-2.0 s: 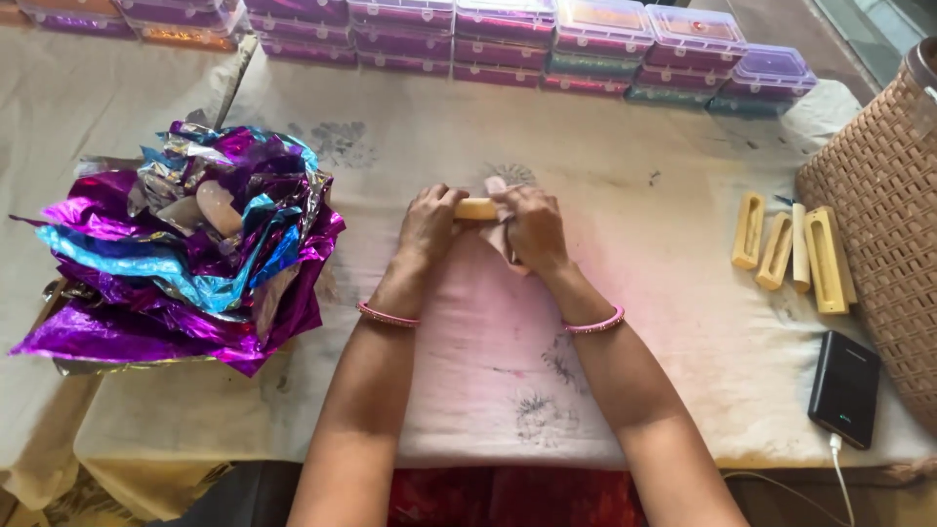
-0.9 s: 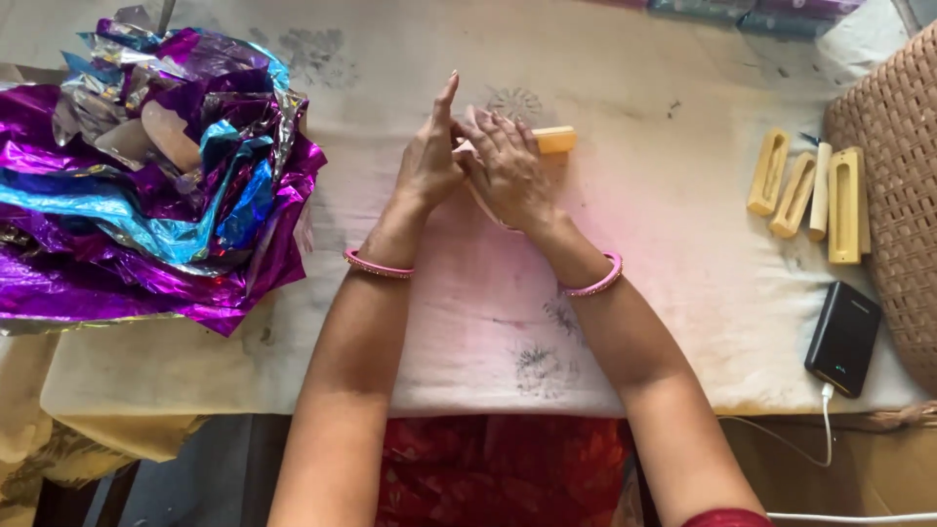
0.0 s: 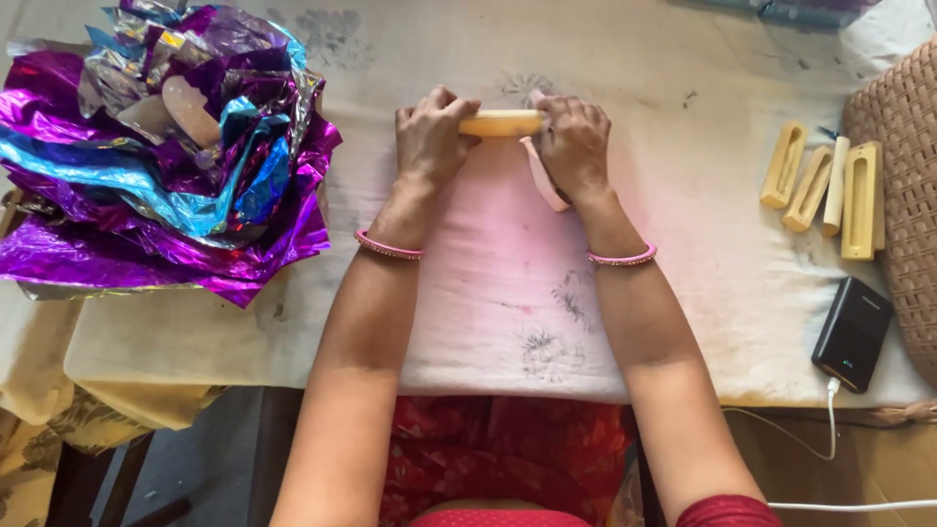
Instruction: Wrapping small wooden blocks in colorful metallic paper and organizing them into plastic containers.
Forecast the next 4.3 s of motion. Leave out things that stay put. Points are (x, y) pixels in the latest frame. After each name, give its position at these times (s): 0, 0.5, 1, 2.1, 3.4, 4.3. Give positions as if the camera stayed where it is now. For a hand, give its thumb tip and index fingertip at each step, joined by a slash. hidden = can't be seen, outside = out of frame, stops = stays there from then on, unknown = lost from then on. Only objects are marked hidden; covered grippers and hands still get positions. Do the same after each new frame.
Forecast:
yellow slotted wooden block: (501, 124) (480, 74) (545, 92) (513, 86) (518, 121) (507, 127)
pale pink cloth: (542, 164) (502, 106) (484, 111) (578, 80) (580, 69) (544, 74)
left hand: (477, 142)/(477, 102) (463, 105)/(445, 69) (481, 105)/(503, 98) (485, 93)/(503, 93) (503, 112)/(520, 110) (496, 152)/(485, 70)
right hand: (539, 120)/(540, 104) (505, 173)/(488, 120) (479, 149)/(472, 111) (576, 79)/(620, 46) (558, 90)/(564, 69) (558, 103)/(557, 81)

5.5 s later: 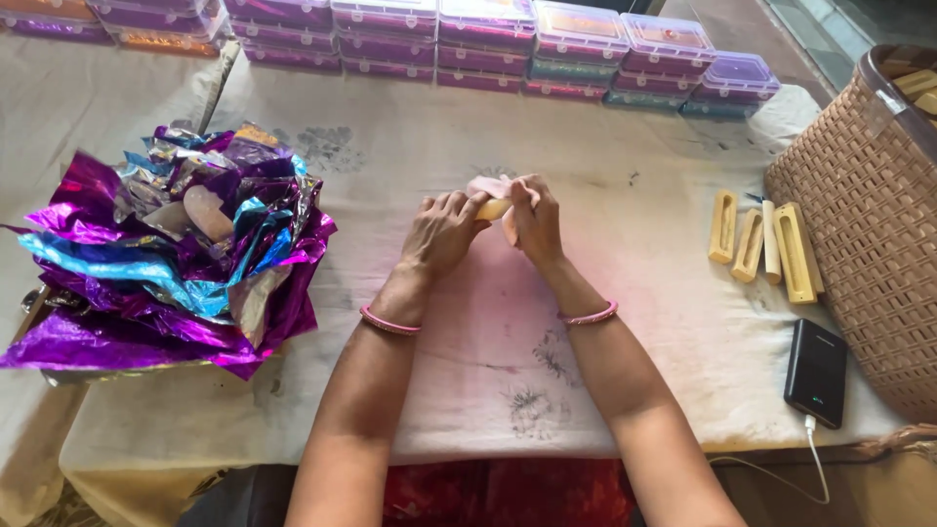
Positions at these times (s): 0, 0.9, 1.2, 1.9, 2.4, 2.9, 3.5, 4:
yellow slotted wooden block: (490, 209) (433, 146) (480, 243) (425, 172) (501, 211) (499, 151) (462, 157) (458, 163)
pale pink cloth: (501, 196) (447, 170) (517, 157) (461, 205) (543, 184) (469, 166) (460, 232) (478, 246)
left hand: (487, 224)/(483, 193) (431, 183)/(455, 161) (484, 209)/(500, 196) (431, 183)/(433, 168) (481, 208)/(483, 199) (482, 230)/(485, 196) (455, 189)/(453, 157) (467, 198)/(441, 160)
right hand: (522, 175)/(513, 188) (446, 230)/(450, 184) (494, 194)/(511, 153) (453, 236)/(458, 203) (560, 182)/(556, 169) (463, 218)/(461, 177) (460, 209)/(488, 167) (470, 218)/(481, 174)

